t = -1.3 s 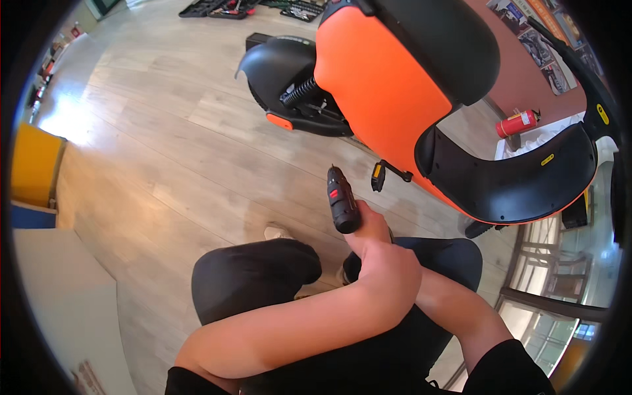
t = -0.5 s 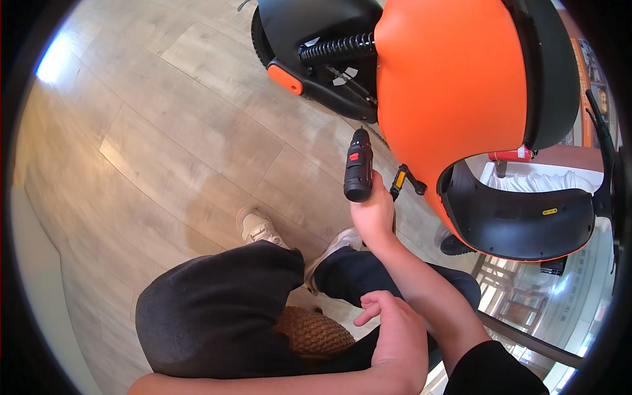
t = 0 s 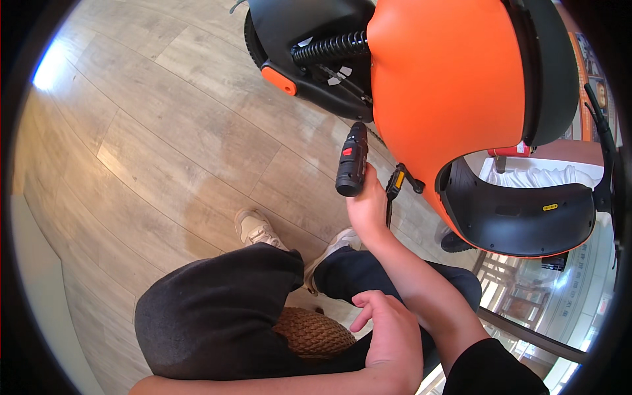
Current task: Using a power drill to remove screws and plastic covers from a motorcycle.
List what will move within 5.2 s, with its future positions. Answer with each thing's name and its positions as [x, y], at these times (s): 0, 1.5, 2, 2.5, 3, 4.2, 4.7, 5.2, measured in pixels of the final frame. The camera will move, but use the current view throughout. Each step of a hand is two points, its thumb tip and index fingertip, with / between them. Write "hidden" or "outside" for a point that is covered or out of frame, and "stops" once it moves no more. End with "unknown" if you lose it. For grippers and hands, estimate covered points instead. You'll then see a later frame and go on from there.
black cordless power drill: [353, 161] [349, 155] [375, 198] [299, 163] [290, 135] [283, 129] [281, 126] [281, 123]
left hand: [380, 323]/[368, 316] [361, 331]/[364, 309] [224, 174]/[215, 167] [180, 219]/[156, 211] unknown
right hand: [352, 183]/[362, 165] [336, 174]/[350, 165] [355, 227]/[362, 216] [304, 190]/[304, 165] [296, 159]/[304, 142] [287, 154]/[299, 141] [279, 148]/[292, 136] [272, 145]/[288, 135]

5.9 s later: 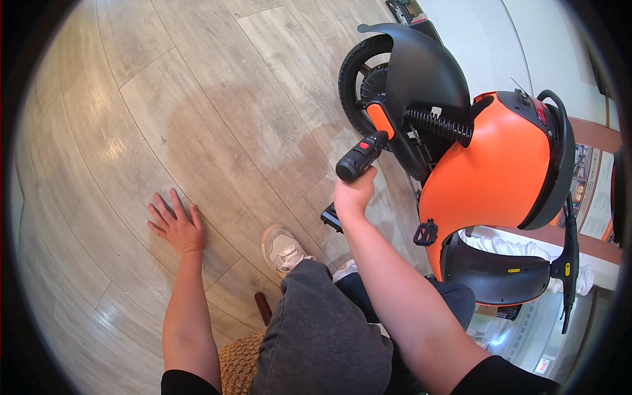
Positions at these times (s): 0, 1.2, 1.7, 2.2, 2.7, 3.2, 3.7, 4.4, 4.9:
black cordless power drill: [360, 158] [347, 183] [426, 214] [459, 220] [419, 204] [363, 179] [358, 162] [365, 158] [363, 158]
right hand: [344, 171]/[362, 167] [348, 209]/[364, 190] [412, 246]/[412, 221] [442, 254]/[438, 241] [400, 229]/[395, 218] [361, 204]/[378, 192] [358, 186]/[375, 177] stops

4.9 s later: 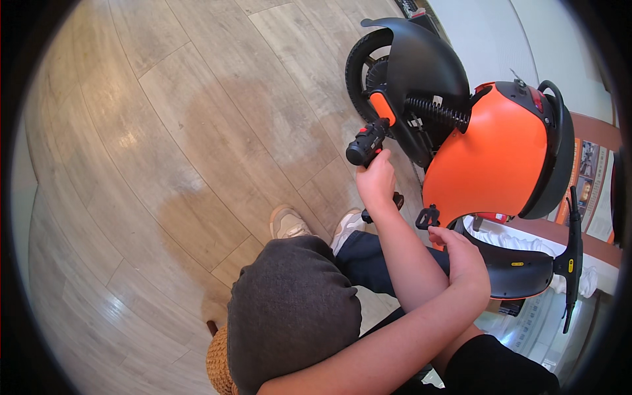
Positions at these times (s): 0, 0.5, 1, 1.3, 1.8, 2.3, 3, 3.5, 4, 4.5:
left hand: [454, 267]/[447, 242] [450, 267]/[444, 242] [446, 269]/[444, 241] [448, 268]/[445, 241] [451, 265]/[446, 239] [468, 272]/[464, 245] [471, 277]/[467, 249] [470, 272]/[467, 244] [469, 264]/[465, 238] unknown

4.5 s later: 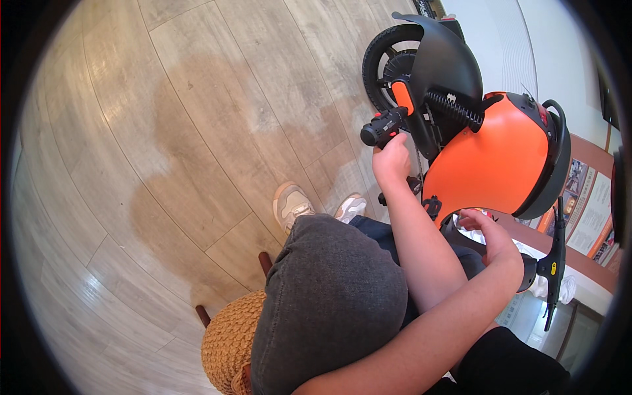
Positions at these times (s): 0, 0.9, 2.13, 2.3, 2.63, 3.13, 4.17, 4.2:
black cordless power drill: [382, 127] [365, 124] [364, 123] [364, 123] [363, 125] [362, 108] [354, 127] [354, 128]
small oblong orange plastic cover: [403, 97] [403, 97] [403, 97] [403, 97] [403, 97] [403, 97] [376, 95] [375, 95]
right hand: [379, 147]/[397, 142] [358, 145]/[375, 143] [357, 146]/[370, 143] [356, 146]/[370, 143] [355, 148]/[369, 144] [346, 141]/[360, 138] [341, 154]/[361, 148] [341, 154]/[361, 148]

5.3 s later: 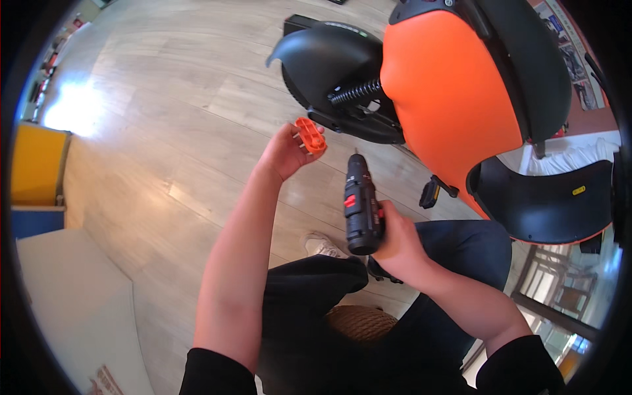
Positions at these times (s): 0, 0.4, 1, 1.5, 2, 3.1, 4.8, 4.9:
black cordless power drill: [361, 205] [396, 177] [388, 186] [388, 187] [381, 192] [373, 206] [362, 218] [373, 219]
small oblong orange plastic cover: [311, 136] [307, 191] [325, 191] [322, 190] [300, 184] [315, 176] [524, 327] [515, 345]
left hand: [299, 127]/[311, 124] [293, 188]/[310, 154] [313, 217]/[321, 151] [318, 193]/[318, 154] [299, 180]/[289, 165] [313, 183]/[303, 151] [493, 363]/[492, 348] outside/[517, 383]
right hand: [362, 236]/[376, 212] [387, 211]/[394, 187] [374, 222]/[383, 203] [376, 223]/[383, 206] [370, 229]/[377, 214] [360, 242]/[363, 233] [361, 245]/[366, 237] [359, 249]/[364, 240]

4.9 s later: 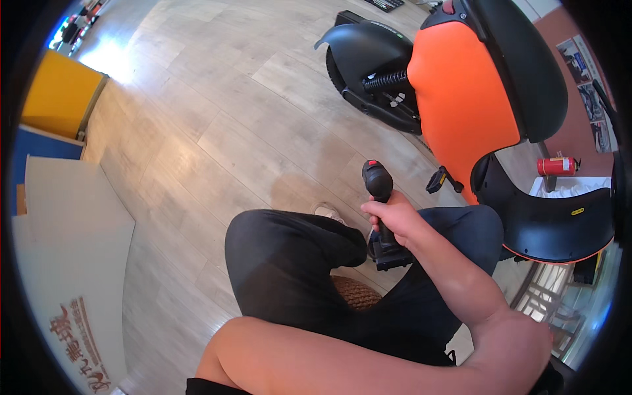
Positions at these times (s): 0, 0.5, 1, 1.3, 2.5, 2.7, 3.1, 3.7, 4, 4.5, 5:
black cordless power drill: [378, 183] [376, 185] [379, 187] [405, 178] [408, 232] [401, 207] [364, 201] [421, 244] [409, 248] [405, 243] [404, 236]
small oblong orange plastic cover: [505, 292] [413, 377] [220, 180] [270, 168] [314, 164] [314, 164] [314, 164] [314, 164] [313, 173] [337, 150] [339, 152]
left hand: [505, 371]/[510, 354] [388, 372]/[398, 337] [219, 177]/[224, 171] [278, 173]/[272, 169] [275, 178]/[274, 166] [219, 199]/[213, 162] [247, 272]/[235, 237] [291, 164]/[308, 159] [310, 172]/[321, 171] [331, 152]/[337, 150] [332, 153]/[340, 144]
right hand: [361, 206]/[367, 202] [359, 213]/[366, 211] [371, 212]/[381, 200] [393, 210]/[400, 199] [394, 256]/[402, 242] [381, 239]/[389, 226] [347, 231]/[351, 225] [401, 265]/[408, 266] [393, 270]/[397, 263] [386, 266]/[390, 248] [385, 258]/[394, 244]

